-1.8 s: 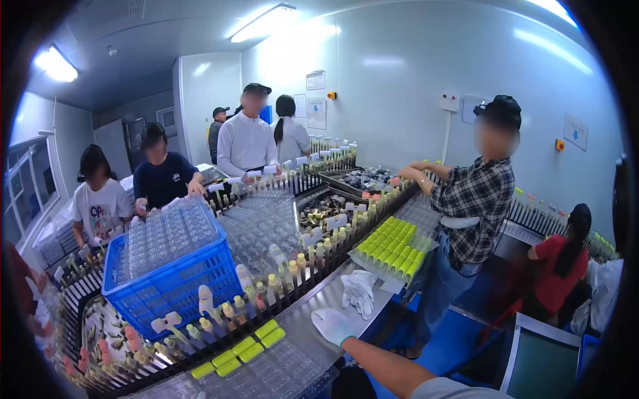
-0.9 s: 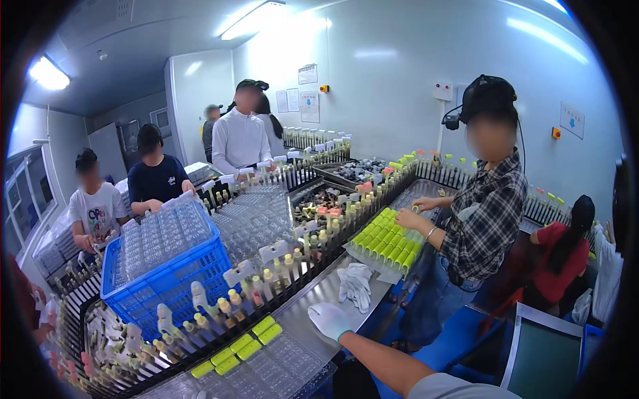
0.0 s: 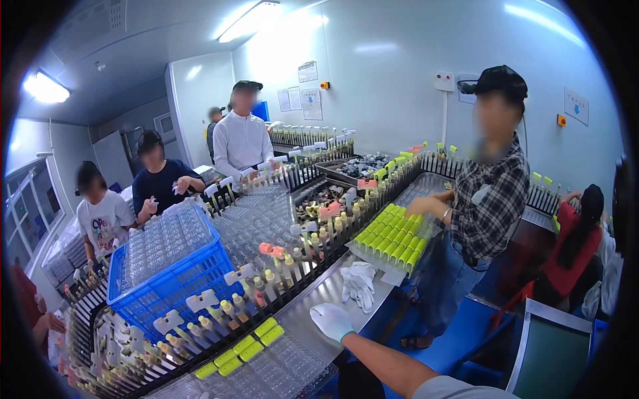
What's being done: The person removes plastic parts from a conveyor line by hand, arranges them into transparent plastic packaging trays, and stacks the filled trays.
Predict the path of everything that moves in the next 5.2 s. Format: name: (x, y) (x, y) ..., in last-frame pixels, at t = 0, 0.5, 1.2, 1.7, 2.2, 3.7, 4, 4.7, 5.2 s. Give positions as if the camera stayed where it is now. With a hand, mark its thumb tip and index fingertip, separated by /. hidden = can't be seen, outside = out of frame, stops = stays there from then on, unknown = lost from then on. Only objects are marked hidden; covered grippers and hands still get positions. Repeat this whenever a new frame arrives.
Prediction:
neon yellow plastic part: hidden hidden (366, 190) (366, 190) (296, 227) (258, 348) (258, 359) stops
neon yellow plastic part: hidden hidden (377, 181) (377, 181) (377, 181) (274, 345) stops
neon yellow plastic part: hidden hidden (390, 171) (390, 171) (390, 171) (390, 171) (219, 282) (162, 353) (197, 381)
neon yellow plastic part: hidden hidden hidden hidden hidden (339, 193) (339, 193) (293, 232) (209, 320)
left hand: outside/(208, 395) outside/(199, 394) (234, 378)/(237, 372) (325, 236)/(321, 232) (295, 234)/(279, 234) (253, 334)/(248, 326) (229, 289)/(218, 284) (195, 350)/(184, 344) (220, 379)/(211, 372)
right hand: (312, 312)/(313, 312) (310, 312)/(310, 313) (321, 324)/(320, 322) (321, 320)/(322, 320) (325, 313)/(326, 312) (282, 344)/(275, 338) (298, 342)/(296, 337) (297, 240)/(303, 226) (234, 319)/(238, 303)

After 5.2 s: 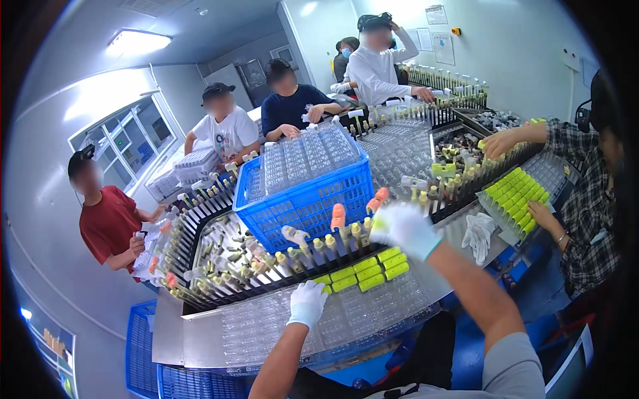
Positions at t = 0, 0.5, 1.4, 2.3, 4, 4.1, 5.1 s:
neon yellow plastic part: (323, 289) (328, 289) hidden hidden (313, 297) (313, 297) hidden
neon yellow plastic part: (379, 226) (342, 291) stops
neon yellow plastic part: (443, 170) (443, 170) (377, 202) hidden hidden hidden hidden
neon yellow plastic part: hidden hidden (542, 127) (542, 127) (371, 285) (372, 285) hidden
neon yellow plastic part: hidden hidden (551, 124) (551, 124) (406, 193) (403, 213) (403, 278)
left hand: (327, 294)/(320, 286) (320, 293)/(317, 291) (392, 200)/(385, 184) (464, 164)/(457, 155) (380, 293)/(372, 283) (380, 293)/(372, 284) (386, 284)/(380, 278)
right hand: (372, 237)/(378, 222) (348, 292)/(346, 288) (436, 257)/(437, 260) (445, 262)/(445, 258) (405, 200)/(412, 190) (402, 223)/(405, 211) (444, 251)/(443, 250)

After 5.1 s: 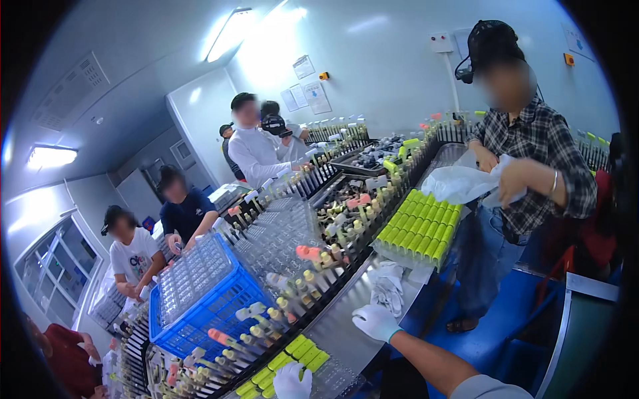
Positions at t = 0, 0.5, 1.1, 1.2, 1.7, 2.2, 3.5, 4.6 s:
neon yellow plastic part: (390, 167) (390, 167) (335, 201) (328, 206) (297, 225) (238, 390) hidden outside
neon yellow plastic part: hidden hidden hidden hidden (364, 196) (312, 234) (305, 386) (305, 386)
left hand: (307, 370)/(300, 366) (302, 365)/(297, 362) (354, 221)/(352, 208) (359, 223)/(351, 213) (314, 224)/(298, 228) (262, 389)/(248, 382) (280, 286)/(263, 291) outside/(256, 392)
right hand: (357, 317)/(357, 315) (362, 318)/(365, 319) (361, 319)/(365, 322) (362, 319)/(366, 321) (358, 301)/(363, 301) (310, 239)/(322, 233) (327, 373)/(328, 367) (368, 327)/(366, 323)

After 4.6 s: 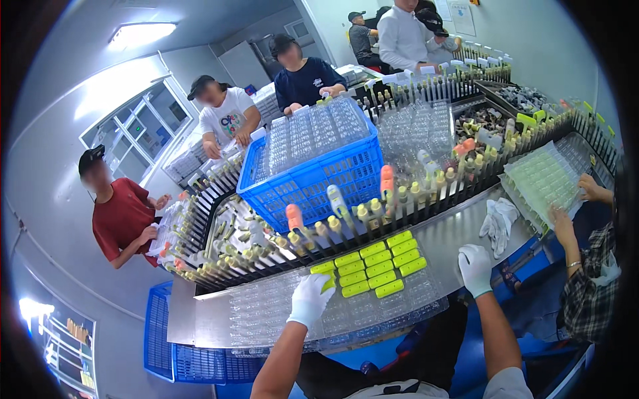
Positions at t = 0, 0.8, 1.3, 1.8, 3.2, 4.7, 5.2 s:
neon yellow plastic part: (526, 121) (526, 121) (476, 140) (375, 256) (324, 300) hidden (328, 303)
left hand: (335, 290)/(329, 278) (455, 208)/(459, 193) (471, 149)/(454, 141) (363, 266)/(357, 248) (341, 299)/(331, 283) (332, 299)/(320, 285) (332, 300)/(322, 284)

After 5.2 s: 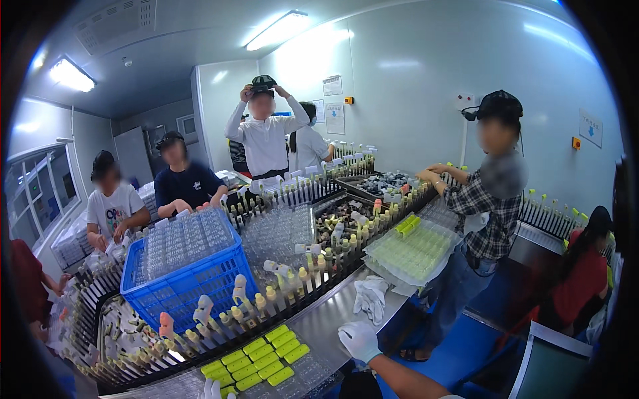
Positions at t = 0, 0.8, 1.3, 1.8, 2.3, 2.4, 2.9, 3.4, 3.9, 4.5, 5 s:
left hand: (232, 395)/(216, 383) (236, 396)/(220, 385) (232, 378)/(216, 369) (224, 390)/(209, 384) (232, 394)/(213, 380) outside/(200, 387) (229, 391)/(208, 379) (232, 388)/(210, 375) (233, 383)/(215, 371) (215, 383)/(205, 374) (351, 262)/(352, 258)

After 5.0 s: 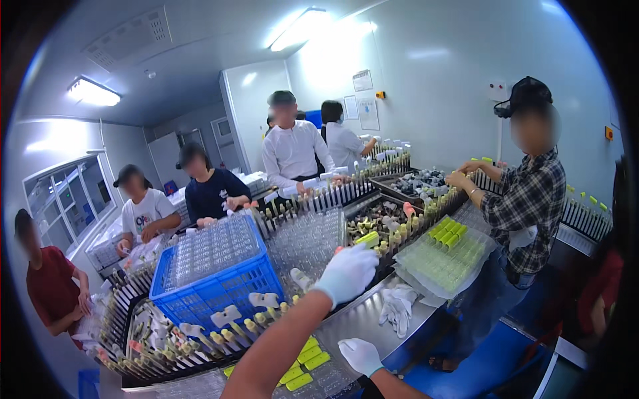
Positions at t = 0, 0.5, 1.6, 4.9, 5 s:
neon yellow plastic part: (366, 240) hidden (319, 366) (331, 352) (331, 352)
left hand: (372, 271)/(374, 266) (348, 251)/(334, 249) (331, 368)/(322, 356) outside outside
right hand: (341, 346)/(340, 344) (338, 344)/(338, 343) (340, 345)/(340, 343) (361, 319)/(359, 319) (358, 319)/(356, 319)

